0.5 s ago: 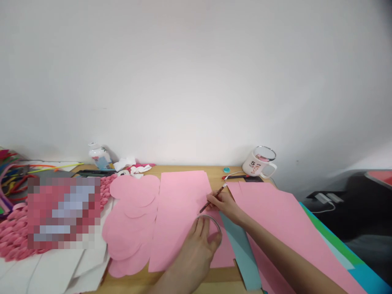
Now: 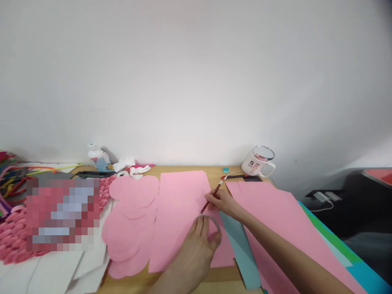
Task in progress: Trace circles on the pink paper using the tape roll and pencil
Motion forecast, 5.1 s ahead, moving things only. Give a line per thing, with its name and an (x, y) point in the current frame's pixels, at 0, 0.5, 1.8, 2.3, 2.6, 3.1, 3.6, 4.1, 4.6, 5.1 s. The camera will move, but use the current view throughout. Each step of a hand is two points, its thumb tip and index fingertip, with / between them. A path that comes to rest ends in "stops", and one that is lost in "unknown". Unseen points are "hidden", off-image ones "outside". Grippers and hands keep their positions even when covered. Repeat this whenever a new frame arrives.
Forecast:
dark red pencil: (214, 194) (235, 209) outside outside (253, 282) outside outside (273, 276) (194, 202) (182, 214)
left hand: (209, 251)/(219, 233) (210, 246)/(219, 235) (216, 243)/(216, 241) (216, 245)/(215, 243) (218, 246)/(216, 244) (215, 242)/(216, 240) (216, 247)/(217, 238) (215, 241)/(217, 239) (215, 239)/(217, 235) (214, 243)/(220, 231)
right hand: (203, 196)/(210, 203) (226, 204)/(232, 214) (228, 284)/(224, 280) (227, 285)/(221, 281) (238, 274)/(232, 270) (234, 282)/(226, 276) (209, 275)/(201, 266) (247, 263)/(247, 261) (192, 206)/(192, 205) (182, 221)/(187, 220)

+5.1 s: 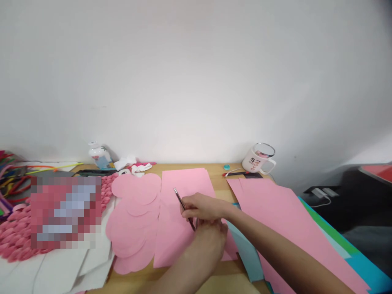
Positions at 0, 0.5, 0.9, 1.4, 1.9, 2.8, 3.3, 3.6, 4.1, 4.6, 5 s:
thin tape roll: (209, 228) (209, 227) (209, 227) (209, 227) (206, 228) (176, 234) stops
dark red pencil: (185, 210) (183, 212) (194, 194) (210, 187) (204, 188) (204, 189) (200, 183) (180, 191) (172, 198) (192, 198) (197, 199)
left hand: (217, 238)/(222, 227) (218, 239)/(223, 229) (219, 240)/(220, 227) (216, 243)/(220, 227) (207, 245)/(208, 247) (176, 244)/(181, 237) (182, 239)/(191, 233) (182, 241)/(192, 231) (183, 245)/(194, 232) (180, 243)/(192, 235) (179, 243)/(187, 235)
right hand: (185, 217)/(190, 216) (184, 217)/(188, 217) (193, 196)/(195, 197) (204, 187)/(209, 191) (199, 188)/(204, 193) (199, 187)/(203, 193) (195, 182)/(199, 189) (174, 189)/(179, 193) (167, 199)/(171, 201) (187, 197)/(190, 200) (190, 198)/(194, 201)

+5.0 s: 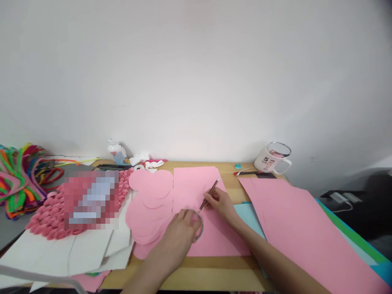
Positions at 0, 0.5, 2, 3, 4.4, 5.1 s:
dark red pencil: (209, 194) (223, 214) (230, 267) (197, 286) (161, 209) (210, 186)
left hand: (192, 234)/(200, 228) (194, 235)/(202, 228) (194, 236)/(200, 229) (191, 236)/(197, 228) (199, 227)/(203, 222) (193, 230)/(198, 221)
right hand: (203, 193)/(206, 196) (210, 210)/(212, 217) (216, 258)/(213, 263) (192, 270)/(180, 266) (163, 217)/(160, 216) (205, 186)/(209, 188)

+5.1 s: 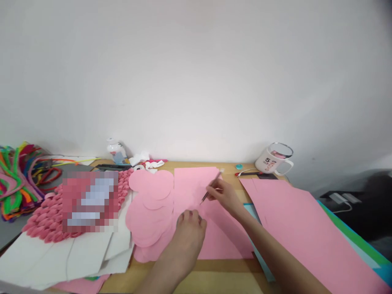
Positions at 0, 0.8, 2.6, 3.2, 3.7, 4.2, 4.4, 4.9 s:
thin tape roll: (191, 226) (192, 227) (190, 217) (189, 215) (188, 183) stops
dark red pencil: (211, 187) (234, 205) hidden (247, 256) (246, 249) (246, 230) (227, 174) (205, 165)
rectangular pink paper sheet: (204, 210) (204, 210) (204, 210) (205, 211) (206, 219) (205, 224) stops
left hand: (194, 232)/(199, 223) (197, 245)/(193, 246) (192, 231)/(193, 225) (190, 226)/(191, 224) (190, 190)/(193, 189) (185, 195)/(191, 191) (184, 196)/(189, 191) (183, 197)/(187, 190)
right hand: (206, 187)/(210, 189) (232, 207)/(226, 201) unknown

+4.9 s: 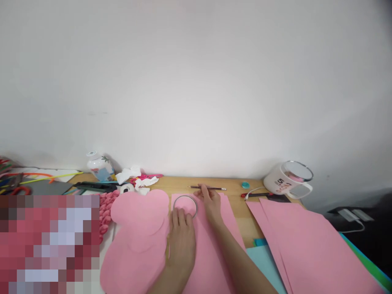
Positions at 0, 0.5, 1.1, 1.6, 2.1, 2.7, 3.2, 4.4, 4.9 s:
dark red pencil: (208, 188) (208, 188) (202, 188) (189, 181) (179, 181) (195, 178) (204, 187) (210, 230) (201, 242)
left hand: (180, 228)/(186, 217) (191, 223)/(196, 206) (189, 218)/(195, 203) (188, 217)/(194, 203) (188, 217)/(194, 201) (188, 215)/(194, 204) (189, 209)/(193, 208) (191, 211)/(194, 210) (194, 207)/(194, 204)
right hand: (202, 185)/(198, 187) (203, 184)/(199, 191) (197, 186)/(194, 192) (185, 180)/(185, 182) (176, 183)/(175, 184) (193, 179)/(192, 180) (201, 186)/(200, 188) (205, 223)/(207, 230) (197, 235)/(198, 243)

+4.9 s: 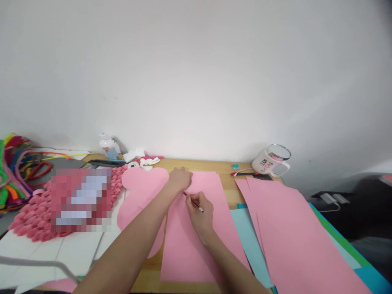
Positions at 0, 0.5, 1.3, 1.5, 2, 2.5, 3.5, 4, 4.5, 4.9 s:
dark red pencil: (193, 202) (184, 214) (195, 206) (198, 204) (181, 208) (178, 209) (170, 165) (162, 172) (163, 162) (182, 158)
right hand: (189, 197)/(190, 203) (181, 210)/(176, 207) (192, 203)/(187, 203) (195, 202)/(191, 201) (181, 205)/(175, 202) (185, 212)/(175, 206) (172, 166)/(166, 164) (165, 174)/(159, 175) (167, 165)/(163, 166) (183, 160)/(179, 155)

